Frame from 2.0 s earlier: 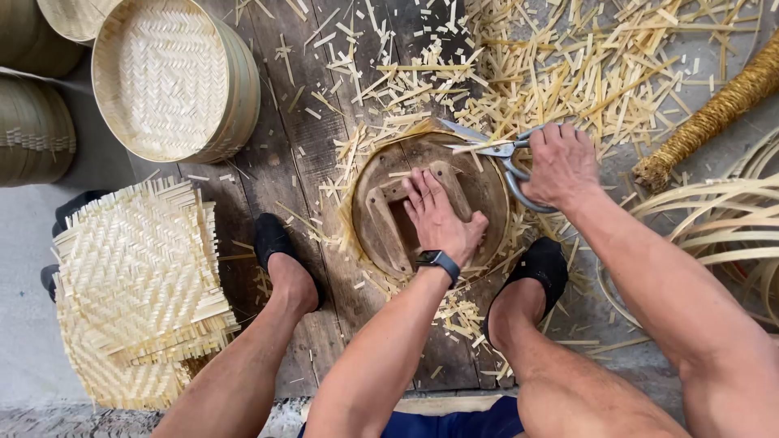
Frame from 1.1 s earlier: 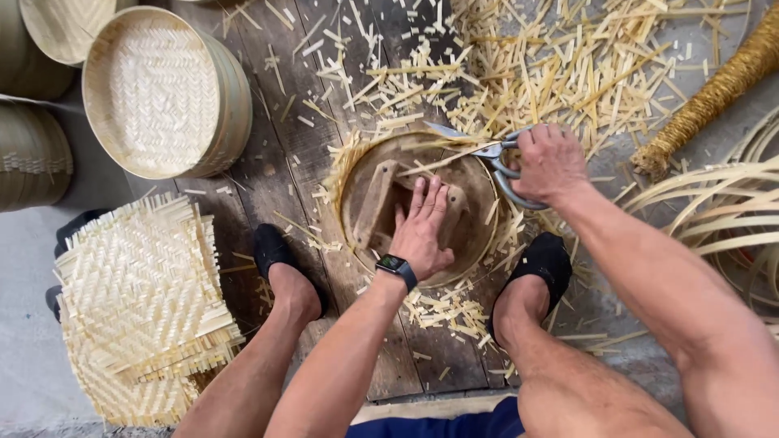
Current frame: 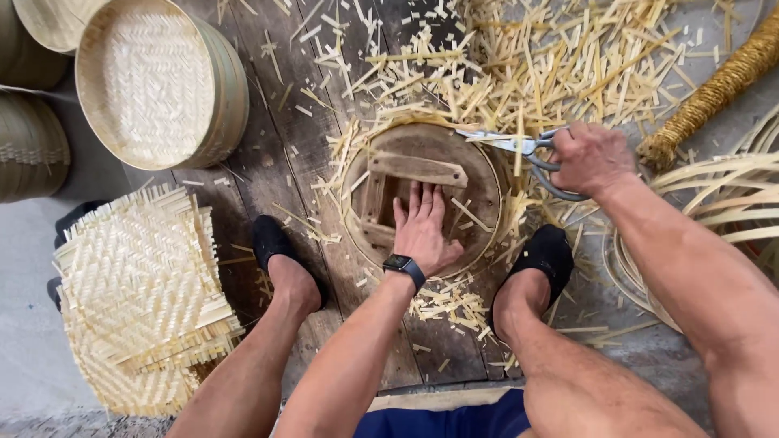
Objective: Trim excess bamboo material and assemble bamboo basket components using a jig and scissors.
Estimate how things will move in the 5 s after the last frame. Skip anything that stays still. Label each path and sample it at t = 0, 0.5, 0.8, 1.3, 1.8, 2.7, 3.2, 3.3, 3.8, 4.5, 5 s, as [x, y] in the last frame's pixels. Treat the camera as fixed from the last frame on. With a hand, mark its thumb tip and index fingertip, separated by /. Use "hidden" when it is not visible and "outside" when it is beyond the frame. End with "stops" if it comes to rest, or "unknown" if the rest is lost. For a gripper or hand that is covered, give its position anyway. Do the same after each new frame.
large metal scissors: [523, 145] [529, 145] [498, 142] [499, 147] [579, 109] [595, 115] stops
round wooden jig: [422, 198] [425, 199] [425, 204] [427, 207] [432, 209] [434, 208] [434, 208] [434, 208] [441, 189] [426, 202] [507, 218]
round woven bamboo basket tray: [422, 198] [425, 199] [425, 204] [427, 207] [432, 209] [434, 208] [434, 208] [434, 208] [440, 192] [424, 215] [449, 211]
left hand: [457, 246]/[433, 187] [434, 256]/[443, 197] [425, 256]/[443, 202] [415, 265]/[448, 219] [444, 148]/[444, 141] [391, 123]/[374, 142] [359, 155]/[359, 159] [352, 214]/[352, 201] [400, 248]/[393, 254] [380, 238]/[375, 249] [434, 262]/[396, 201]
right hand: [555, 155]/[565, 148] [561, 155]/[571, 145] [526, 145]/[542, 140] [524, 160]/[540, 148] [561, 151]/[600, 147] [496, 229]/[503, 231] [504, 232]/[510, 230] [507, 234]/[514, 228] [511, 229]/[518, 224] [452, 210]/[459, 181] [580, 157]/[506, 162]

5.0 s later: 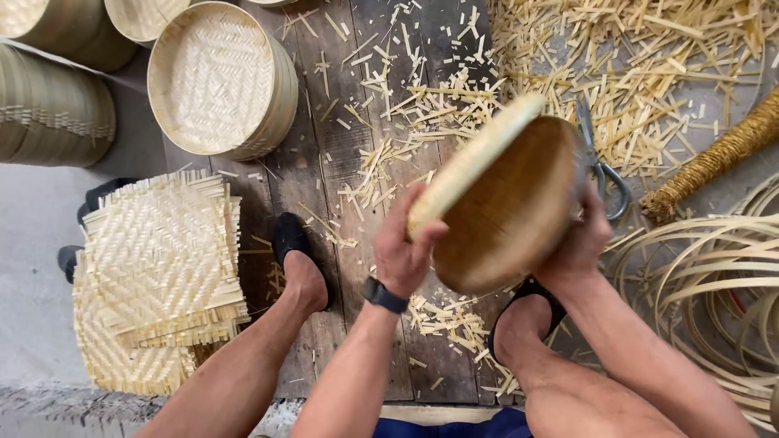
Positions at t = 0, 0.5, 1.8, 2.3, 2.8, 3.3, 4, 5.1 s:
large metal scissors: [592, 158] [592, 158] [586, 162] [595, 176] [537, 164] [598, 155] [581, 173] [581, 173]
round wooden jig: [511, 209] [472, 207] [370, 203] stops
round woven bamboo basket tray: [475, 167] [392, 176] [461, 217] [475, 208] [454, 216] [457, 198] [459, 180] [179, 95]
left hand: [447, 233]/[421, 182] [291, 151]/[300, 168] [397, 153]/[401, 145] [394, 182]/[390, 163] [414, 148]/[425, 139] [399, 147]/[405, 138] [461, 290]/[481, 256] [250, 158]/[256, 139]
right hand: [575, 163]/[515, 167] [523, 226]/[479, 225] [575, 202]/[609, 185] [571, 224]/[595, 215] [552, 190]/[583, 167] [575, 191]/[610, 193] [545, 257]/[545, 252] [547, 265]/[549, 261]

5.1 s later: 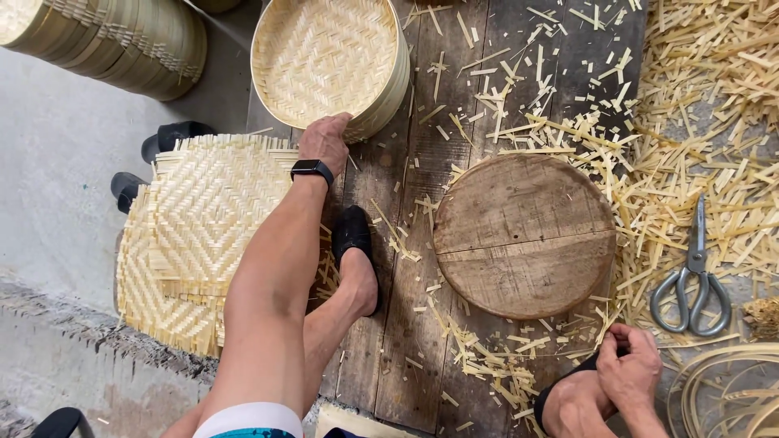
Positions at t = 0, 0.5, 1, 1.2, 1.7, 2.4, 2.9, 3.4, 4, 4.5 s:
round woven bamboo basket tray: [325, 58] [340, 81] stops
square woven bamboo mat: [225, 217] [240, 216] [236, 219] [241, 222] [61, 133] [540, 228] [538, 226] [592, 257] [524, 226] [512, 215]
left hand: [336, 134]/[348, 116] [302, 227]/[269, 208] [298, 245]/[255, 227] [303, 228]/[248, 212] [76, 192]/[61, 174] [484, 269]/[473, 234] [454, 225]/[437, 224] [537, 316]/[542, 310] [451, 222]/[435, 220] [450, 217]/[437, 214]
right hand: [610, 335]/[613, 332] [615, 336]/[617, 333] [605, 324]/[607, 323] [606, 325]/[608, 323] [603, 323]/[606, 319] [609, 256]/[622, 248] [539, 271]/[571, 224] [524, 277]/[535, 236] [605, 286]/[627, 251] outside

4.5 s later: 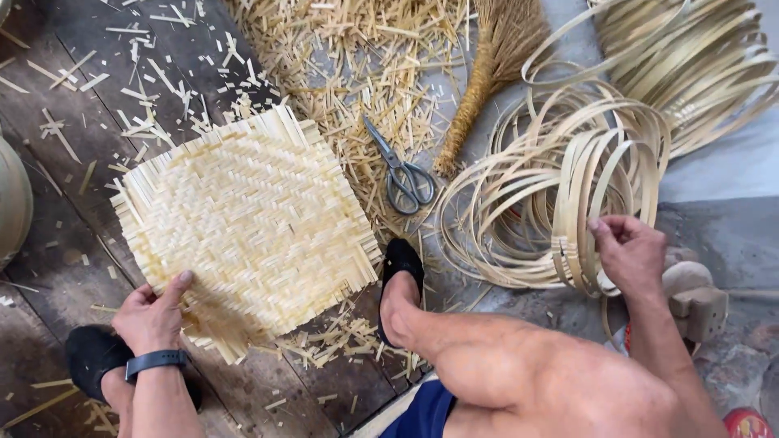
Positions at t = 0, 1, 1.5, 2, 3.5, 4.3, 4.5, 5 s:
square woven bamboo mat: [243, 231] [266, 224] stops
thin bamboo hoop: [615, 213] [262, 156] [309, 254] [257, 204] [269, 219] [273, 226] [278, 227] [257, 219]
left hand: [184, 276]/[170, 283] [43, 247]/[87, 258] [139, 242]/[151, 274] [96, 264]/[127, 271] [180, 270]/[165, 257] [191, 277]/[179, 268] [194, 276]/[183, 266] [178, 210]/[146, 192]
right hand: [596, 222]/[603, 225] [421, 20]/[384, 52] [325, 116]/[368, 142] [362, 113]/[356, 150] [335, 187]/[338, 175] [339, 189]/[344, 179] [346, 190]/[353, 182] [277, 256]/[271, 209]

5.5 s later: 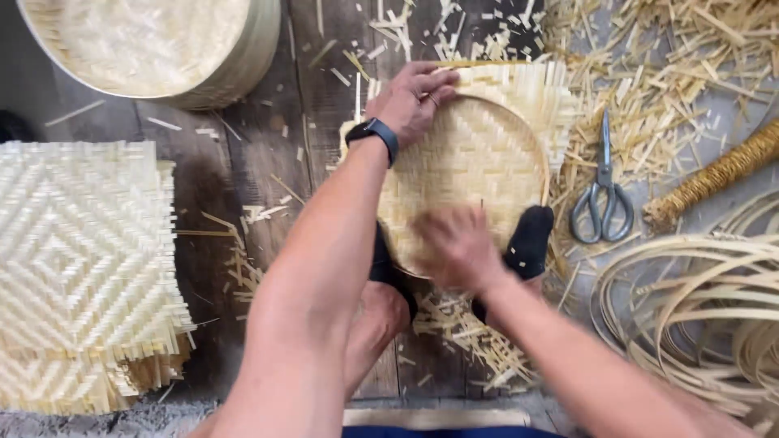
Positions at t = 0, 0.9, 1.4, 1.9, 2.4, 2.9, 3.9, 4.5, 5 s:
large metal scissors: [604, 176] [604, 176] [604, 176] [604, 176] [604, 176] [604, 176] [555, 185] [548, 211] [522, 180]
square woven bamboo mat: [456, 170] [448, 177] [451, 182] [440, 189] [411, 165] [412, 190] [434, 206] stops
thin bamboo hoop: [456, 185] [450, 180] [451, 185] [439, 192] [411, 168] [411, 191] [434, 206] stops
left hand: [451, 85]/[452, 71] [467, 74]/[445, 96] [460, 72]/[434, 103] [382, 99]/[377, 120] [289, 115]/[272, 116] [303, 164]/[327, 173] [477, 172]/[394, 169] [483, 227]/[459, 166] [475, 238]/[463, 171]
right hand: [422, 235]/[421, 201] [524, 101]/[519, 132] [526, 101]/[534, 143] [523, 107]/[531, 153] [688, 103]/[667, 120] [498, 199]/[498, 203] [552, 225]/[587, 207] [544, 227]/[566, 214] [528, 198]/[553, 191]

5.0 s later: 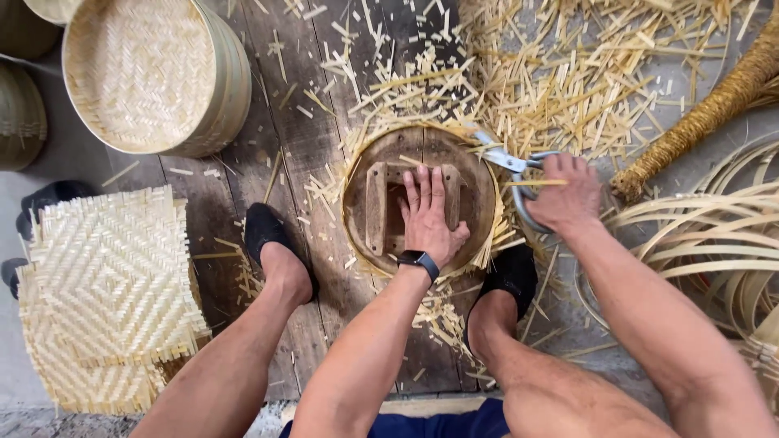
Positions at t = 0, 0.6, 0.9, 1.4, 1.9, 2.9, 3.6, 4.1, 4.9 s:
large metal scissors: [514, 164] [500, 164] [493, 158] [498, 160] [485, 162] [482, 156] [499, 163] [493, 161] [510, 165]
round wooden jig: [419, 198] [415, 207] [418, 207] [413, 210] [419, 216] [411, 210] stops
square woven bamboo mat: [419, 198] [415, 207] [417, 207] [413, 210] [418, 216] [410, 210] stops
thin bamboo hoop: [419, 198] [415, 207] [417, 207] [413, 210] [418, 216] [410, 210] stops
left hand: [465, 228]/[434, 168] [441, 255]/[448, 190] [434, 258]/[450, 197] [466, 226]/[415, 189] [451, 259]/[433, 197] [458, 232]/[415, 176] [432, 265]/[446, 199] [470, 211]/[409, 188] [445, 266]/[431, 203]
right hand: [519, 181]/[546, 169] [527, 175]/[546, 171] [509, 175]/[536, 158] [510, 180]/[536, 160] [509, 175]/[531, 155] [503, 183]/[523, 167] [508, 185]/[534, 162] [504, 186]/[529, 160] [529, 174]/[546, 169]

